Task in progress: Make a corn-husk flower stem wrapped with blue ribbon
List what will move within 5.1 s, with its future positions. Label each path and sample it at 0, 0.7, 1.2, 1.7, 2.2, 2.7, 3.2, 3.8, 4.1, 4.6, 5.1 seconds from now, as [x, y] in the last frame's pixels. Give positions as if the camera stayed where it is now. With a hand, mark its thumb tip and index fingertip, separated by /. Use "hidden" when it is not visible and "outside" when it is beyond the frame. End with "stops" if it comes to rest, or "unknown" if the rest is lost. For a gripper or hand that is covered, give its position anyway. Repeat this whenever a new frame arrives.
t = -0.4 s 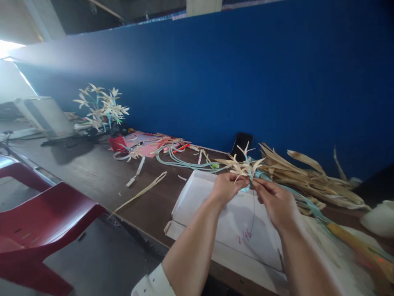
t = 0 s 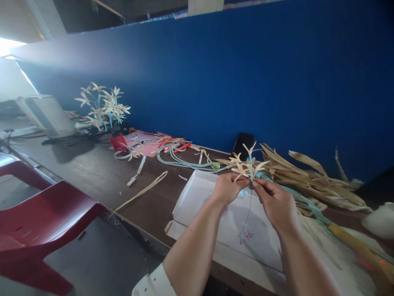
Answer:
corn-husk flower stem: [251, 169] [254, 172] [254, 172] [253, 169] [260, 169] [255, 168] [252, 168] [257, 169] [258, 169] [259, 169] [265, 168]
light blue ribbon: [244, 192] [241, 184] [240, 183] [244, 183] [248, 186] [246, 186] [249, 198] [248, 186] [247, 193] [246, 184] [249, 184]
left hand: [250, 181]/[248, 183] [254, 183]/[250, 182] [252, 183]/[250, 183] [253, 183]/[254, 184] [253, 187]/[255, 185] [253, 182]/[252, 182] [255, 185]/[252, 184] [258, 186]/[257, 183] stops
right hand: [253, 182]/[250, 179] [253, 183]/[250, 181] [254, 184]/[250, 183] [255, 182]/[254, 180] [258, 181]/[257, 178] [257, 180]/[255, 176] [256, 181]/[254, 179] [258, 181]/[259, 180] [257, 181]/[257, 180] [255, 180]/[254, 179] [258, 179]/[259, 179]

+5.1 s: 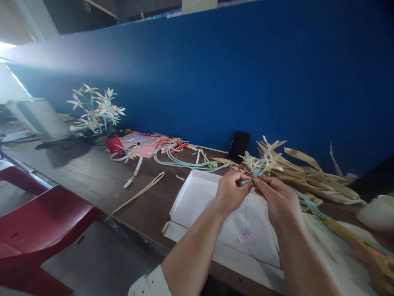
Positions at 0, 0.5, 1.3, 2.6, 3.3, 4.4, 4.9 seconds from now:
light blue ribbon: [245, 182] [240, 181] [241, 180] [246, 190] [244, 194] [242, 181] [246, 193]
left hand: [252, 182]/[252, 180] [248, 180]/[248, 181] [251, 180]/[250, 181] [248, 175]/[248, 179] [250, 178]/[253, 177] [248, 180]/[251, 178] [252, 180]/[252, 178]

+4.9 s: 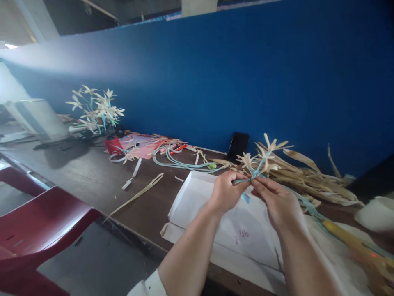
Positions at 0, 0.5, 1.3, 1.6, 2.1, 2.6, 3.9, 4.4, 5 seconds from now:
corn-husk flower stem: [259, 164] [262, 164] [265, 163] [262, 163] [265, 163] [275, 165] [275, 169] [271, 164] [279, 164]
light blue ribbon: [245, 194] [238, 182] [241, 186] [241, 186] [241, 186] [243, 184] [249, 177] stops
left hand: [251, 181]/[250, 180] [248, 179]/[247, 180] [251, 181]/[252, 181] [252, 181]/[253, 180] [251, 181]/[253, 183] [253, 181]/[251, 183] [240, 176]/[240, 178] [246, 179]/[245, 181] [245, 178]/[247, 180]
right hand: [252, 180]/[251, 177] [254, 179]/[253, 178] [255, 179]/[256, 177] [254, 180]/[256, 176] [254, 180]/[256, 178] [263, 176]/[262, 176] [264, 178]/[265, 177] [268, 177]/[267, 173] [268, 175]/[265, 174]

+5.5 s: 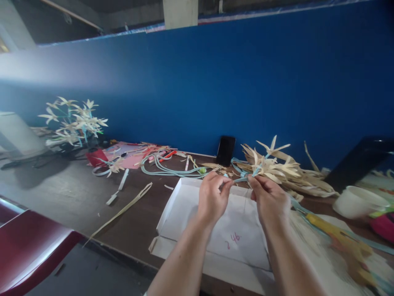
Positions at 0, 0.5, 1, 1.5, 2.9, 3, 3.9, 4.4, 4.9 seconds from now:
corn-husk flower stem: [262, 166] [256, 165] [251, 167] [246, 169] [244, 170] [244, 170] [244, 171] [244, 170] [247, 170]
light blue ribbon: [238, 180] [235, 180] [233, 181] [244, 201] [228, 187] stops
left hand: [231, 182]/[232, 183] [228, 180]/[229, 182] [225, 180]/[226, 182] [225, 179]/[229, 173] [234, 186]/[233, 185] stops

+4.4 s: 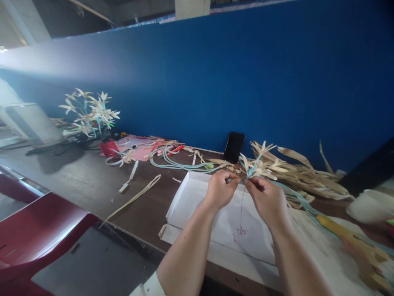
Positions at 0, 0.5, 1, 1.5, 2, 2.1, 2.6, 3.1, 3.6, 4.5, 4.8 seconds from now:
left hand: [239, 178]/[240, 179] [240, 179]/[240, 179] [241, 179]/[240, 179] [240, 178]/[240, 178] [242, 179]/[242, 180] [241, 179]/[242, 181] [240, 178]/[241, 178] [242, 179]/[243, 178] [242, 181]/[243, 179] [247, 180]/[246, 179] [244, 178]/[246, 178]

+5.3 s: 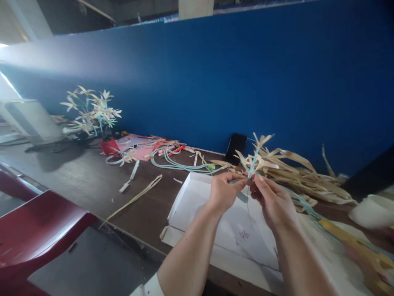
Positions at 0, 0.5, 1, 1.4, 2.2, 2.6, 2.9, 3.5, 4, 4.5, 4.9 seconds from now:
corn-husk flower stem: [253, 163] [248, 163] [245, 163] [250, 165] [251, 171] [251, 172] [252, 172] [254, 173] [255, 172] [250, 174] [252, 173]
light blue ribbon: [242, 196] [240, 195] [238, 195] [244, 203] [239, 202] [239, 202] [239, 202] [242, 206] [244, 206] [238, 189] [240, 189]
left hand: [250, 179]/[248, 179] [246, 176]/[245, 176] [245, 176]/[244, 176] [250, 180]/[245, 181] [249, 187]/[245, 187] [249, 189]/[248, 187] [247, 187]/[247, 185] [253, 190]/[248, 189] [253, 186]/[248, 189] [246, 190]/[245, 191] [245, 189]/[248, 188]
right hand: [256, 177]/[249, 174] [248, 180]/[244, 176] [245, 183]/[244, 175] [255, 180]/[248, 177] [249, 183]/[249, 185] [250, 183]/[248, 184] [249, 183]/[247, 182] [251, 187]/[248, 182] [254, 186]/[255, 188] unknown

